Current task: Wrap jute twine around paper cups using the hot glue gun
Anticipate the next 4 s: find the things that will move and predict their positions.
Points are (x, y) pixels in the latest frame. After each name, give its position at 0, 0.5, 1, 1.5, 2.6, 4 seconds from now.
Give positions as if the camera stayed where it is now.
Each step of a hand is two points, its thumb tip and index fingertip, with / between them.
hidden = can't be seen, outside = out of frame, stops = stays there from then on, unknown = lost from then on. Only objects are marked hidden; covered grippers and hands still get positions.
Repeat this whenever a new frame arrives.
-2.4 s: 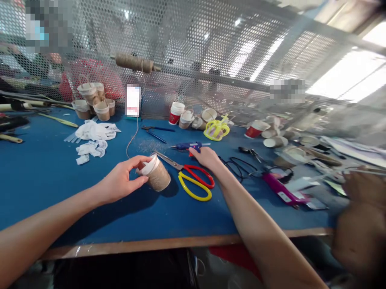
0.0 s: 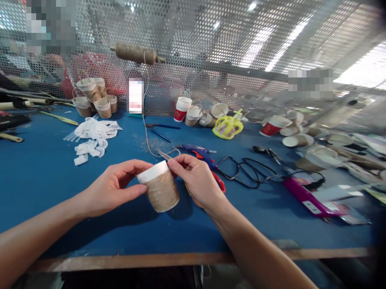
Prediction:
twine-wrapped paper cup: (160, 188) (157, 172) (156, 171) (152, 174) (154, 175) (156, 189)
left hand: (149, 187)/(157, 173) (144, 175)/(149, 159) (132, 152)/(128, 159) (135, 155)/(128, 163) (151, 180)/(148, 173) (157, 198)/(157, 195)
right hand: (167, 160)/(170, 166) (158, 172)/(152, 164) (149, 186)/(155, 157) (148, 190)/(152, 160) (149, 189)/(152, 160) (159, 171)/(158, 171)

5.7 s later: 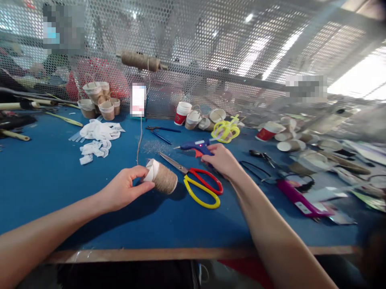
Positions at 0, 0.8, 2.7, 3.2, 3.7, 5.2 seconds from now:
twine-wrapped paper cup: (161, 177) (155, 173) stops
blue hot glue gun: (198, 148) (195, 175) (196, 178) (195, 177) hidden (197, 174)
left hand: (153, 182)/(154, 184) (152, 175)/(155, 175) (150, 176)/(155, 169) (149, 177)/(154, 167) (148, 178)/(153, 166) (148, 178)/(153, 163)
right hand: (200, 156)/(202, 152) (184, 183)/(192, 194) (186, 183)/(186, 186) (188, 183)/(185, 188) unknown

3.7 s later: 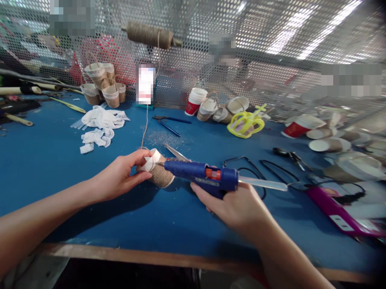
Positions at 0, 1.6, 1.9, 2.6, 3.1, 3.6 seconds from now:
blue hot glue gun: hidden (208, 172) (206, 167) (206, 167) (207, 167) (204, 163)

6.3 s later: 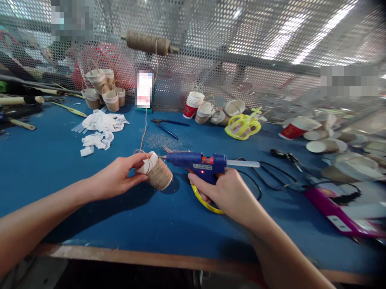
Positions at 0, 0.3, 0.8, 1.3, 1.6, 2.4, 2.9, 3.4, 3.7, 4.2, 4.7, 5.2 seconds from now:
twine-wrapped paper cup: (157, 172) (157, 171) (156, 172) (158, 173) (159, 177) (163, 187) (165, 189) (165, 185) (166, 185) (159, 186) (162, 186) (158, 185)
blue hot glue gun: (199, 164) (197, 162) (207, 139) (205, 147) (204, 153) stops
jute twine strand: (145, 131) (145, 131) (145, 131) (145, 131) (142, 134) (159, 138) (158, 139) (155, 138) (158, 138) (149, 140) (154, 139) (152, 138)
left hand: (147, 175)/(155, 157) (148, 175)/(155, 157) (148, 175)/(154, 157) (149, 177)/(157, 164) (149, 180)/(155, 173) (152, 184)/(163, 173) (151, 189)/(164, 175) (151, 187)/(163, 173) (151, 188)/(162, 173) (159, 188)/(154, 191) (158, 190)/(153, 192) (159, 191)/(156, 189)
right hand: (187, 175)/(203, 189) (186, 173)/(201, 188) (205, 145)/(207, 153) (168, 142)/(166, 146) (142, 157)/(143, 160) (175, 159)/(179, 164) (174, 159)/(174, 165) (178, 157)/(177, 168) (176, 157)/(179, 170) (162, 171)/(166, 176) (166, 168)/(170, 175) (162, 171)/(167, 177)

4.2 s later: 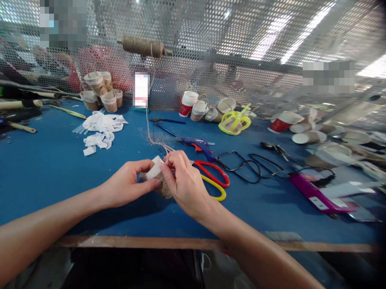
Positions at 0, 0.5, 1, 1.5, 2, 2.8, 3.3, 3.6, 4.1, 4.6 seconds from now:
twine-wrapped paper cup: (162, 178) (164, 178) (161, 177) (162, 177) (169, 176) (160, 166) stops
blue hot glue gun: (200, 147) (200, 147) (200, 147) (200, 147) (200, 147) (204, 141) (197, 163) (196, 166) (195, 169) (200, 164)
left hand: (162, 180)/(157, 184) (161, 182)/(157, 184) (162, 183)/(159, 182) (158, 181)/(151, 183) (160, 182)/(152, 182) (154, 171)/(146, 172) (153, 168)/(146, 170) (154, 168)/(147, 170) (153, 168)/(148, 171) (152, 169)/(150, 173)
right hand: (164, 165)/(167, 169) (167, 162)/(172, 168) (164, 165)/(169, 170) (163, 165)/(158, 165) (193, 134)/(189, 136) (194, 152)/(195, 153) (187, 173)/(193, 180) (189, 179)/(189, 183) (188, 177)/(191, 188) (195, 179)/(188, 180)

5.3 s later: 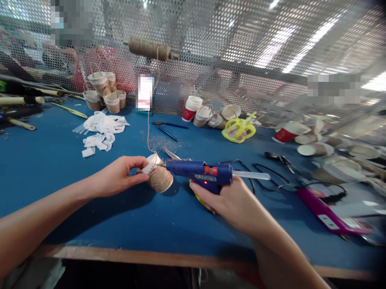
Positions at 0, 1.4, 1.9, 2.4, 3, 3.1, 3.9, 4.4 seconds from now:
twine-wrapped paper cup: (158, 173) (158, 174) (158, 174) (157, 173) (158, 174) (158, 174) (164, 188) (164, 190)
blue hot glue gun: (202, 173) (203, 173) (200, 176) (200, 169) (203, 154) (203, 148) (204, 154) (204, 154)
left hand: (150, 176)/(149, 179) (150, 176)/(148, 179) (151, 174)/(149, 178) (150, 175)/(149, 178) (148, 174)/(147, 178) (148, 174)/(147, 177) (154, 189)/(153, 192) (156, 189)/(153, 193)
right hand: (190, 182)/(205, 195) (190, 181)/(207, 196) (189, 185)/(203, 197) (190, 181)/(208, 197) (193, 165)/(198, 168) (198, 156)/(202, 160) (166, 148)/(156, 163) (172, 148)/(158, 164)

